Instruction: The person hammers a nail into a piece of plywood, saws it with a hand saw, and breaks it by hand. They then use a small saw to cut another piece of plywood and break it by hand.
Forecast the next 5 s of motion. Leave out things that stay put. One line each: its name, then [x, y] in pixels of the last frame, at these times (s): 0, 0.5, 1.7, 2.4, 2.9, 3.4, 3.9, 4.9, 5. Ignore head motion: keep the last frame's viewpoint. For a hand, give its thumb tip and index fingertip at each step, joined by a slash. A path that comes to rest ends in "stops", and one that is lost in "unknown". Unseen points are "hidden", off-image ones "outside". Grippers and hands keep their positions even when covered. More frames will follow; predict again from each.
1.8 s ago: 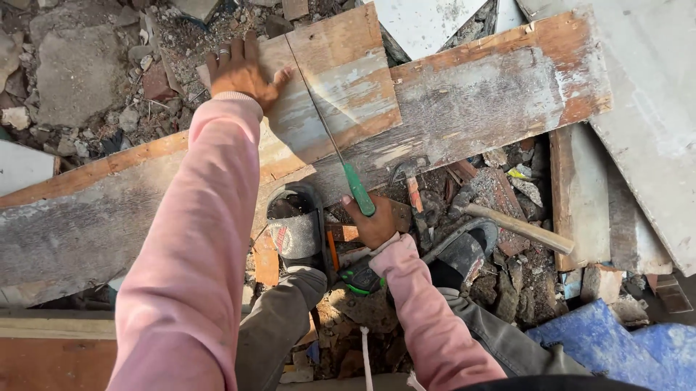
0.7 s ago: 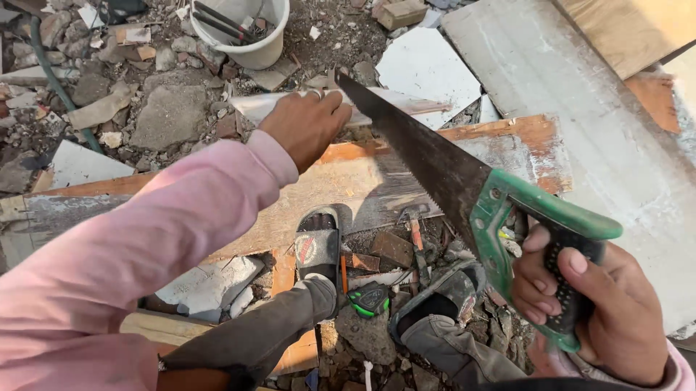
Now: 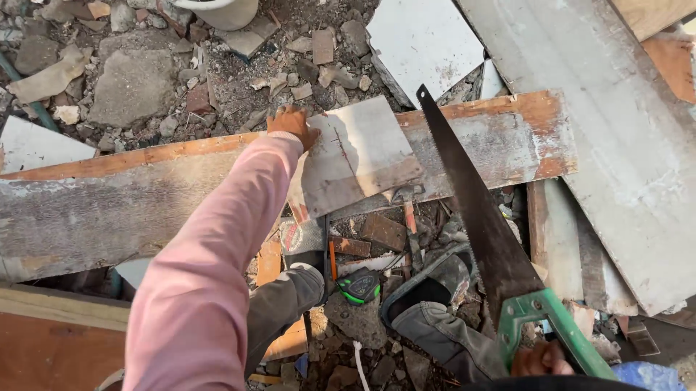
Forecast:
green-handled hand saw: [502, 266] [507, 263] [345, 196] [339, 190] [352, 182] [347, 181] [357, 163] [380, 197] [388, 193]
small whitish plywood piece: [348, 155] [351, 143] [335, 164] [334, 165] [331, 168] [332, 169] [334, 155] [343, 160] [342, 156]
left hand: [320, 140]/[305, 129] [325, 104]/[307, 100] [307, 125]/[294, 116] [308, 123]/[293, 128] [304, 125]/[291, 133] [303, 126]/[285, 129] [300, 117]/[287, 123] [324, 121]/[306, 123] [328, 120]/[310, 121]
right hand: [535, 346]/[523, 341] [528, 368]/[519, 353] [340, 223]/[343, 226] [341, 221]/[341, 230] [361, 212]/[360, 228] [352, 222]/[352, 233] [355, 196]/[365, 175] [389, 245]/[400, 227] [397, 251]/[408, 233]

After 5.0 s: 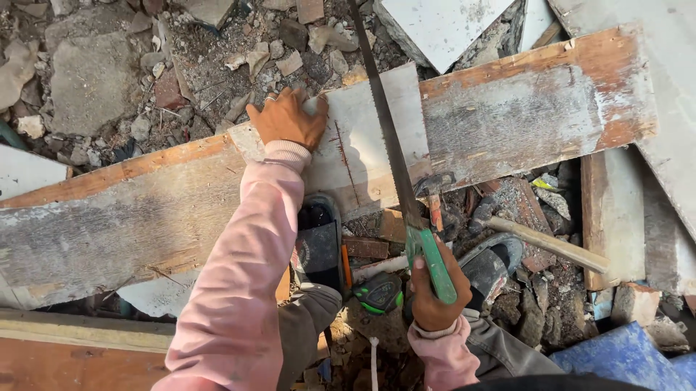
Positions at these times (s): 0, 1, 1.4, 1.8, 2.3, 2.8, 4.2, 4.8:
green-handled hand saw: [405, 190] [340, 153] [338, 140] [336, 136] [346, 202] [353, 163] [362, 186] [355, 176]
small whitish plywood piece: [348, 141] [342, 140] [341, 136] [341, 141] [340, 158] [349, 144] [341, 143] [341, 133]
left hand: [324, 101]/[305, 103] [297, 97]/[294, 119] [296, 97]/[286, 119] [296, 112]/[283, 135] [298, 118]/[291, 137] [302, 110]/[298, 132] [304, 103]/[290, 111] [309, 95]/[291, 106]
right hand: [418, 257]/[431, 236] [349, 192]/[360, 168] [350, 180]/[362, 156] [348, 179]/[359, 152] [365, 246]/[369, 216] [364, 226]/[369, 242] [369, 223]/[372, 231] [367, 226]/[373, 202]

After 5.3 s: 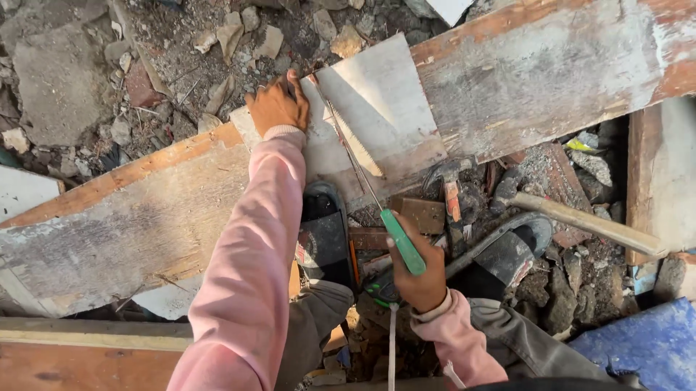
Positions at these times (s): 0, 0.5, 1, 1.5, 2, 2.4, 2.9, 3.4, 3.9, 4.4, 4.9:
green-handled hand saw: [375, 198] [375, 177] [364, 166] [403, 247] [379, 132] [373, 169] [367, 154] [434, 252] [400, 127] outside [574, 97]
small whitish plywood piece: [348, 125] [360, 125] [365, 123] [364, 105] [386, 94] [368, 113] [366, 89] [341, 70] outside outside [341, 141]
left hand: [296, 66]/[291, 83] [318, 119]/[307, 106] [312, 138]/[309, 120] [314, 125]/[313, 109] [318, 118]/[322, 95] [306, 105]/[307, 88] [300, 109]/[299, 89] [267, 56]/[271, 37] outside outside [258, 118]/[243, 92]
right hand: [381, 212]/[387, 184] [383, 224]/[389, 190] [380, 234]/[388, 203] [403, 265]/[410, 226] [394, 223]/[405, 191] [392, 244]/[400, 214] [392, 236]/[395, 202] [462, 332]/[475, 304] [462, 221]/[482, 186] outside [575, 143]/[601, 102]

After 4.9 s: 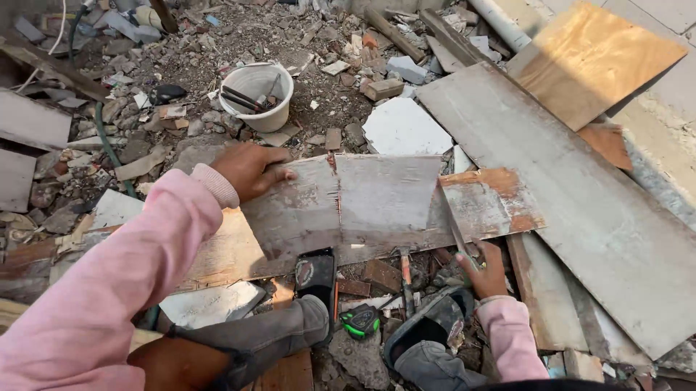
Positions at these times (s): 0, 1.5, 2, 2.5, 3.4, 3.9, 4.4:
green-handled hand saw: [459, 234] [396, 213] stops
small whitish plywood piece: [326, 201] [218, 166] [411, 212] [526, 240] [565, 296] [496, 372] outside
orange board with wooden batten: [22, 317] [22, 317] [22, 317] outside outside [38, 310] [155, 277]
left hand: [291, 174]/[285, 165] [132, 134]/[131, 111] outside outside [202, 289]/[206, 287] [156, 309]/[172, 304] [151, 314]/[159, 312]
right hand: [462, 258]/[473, 239] [301, 202]/[319, 184] unknown

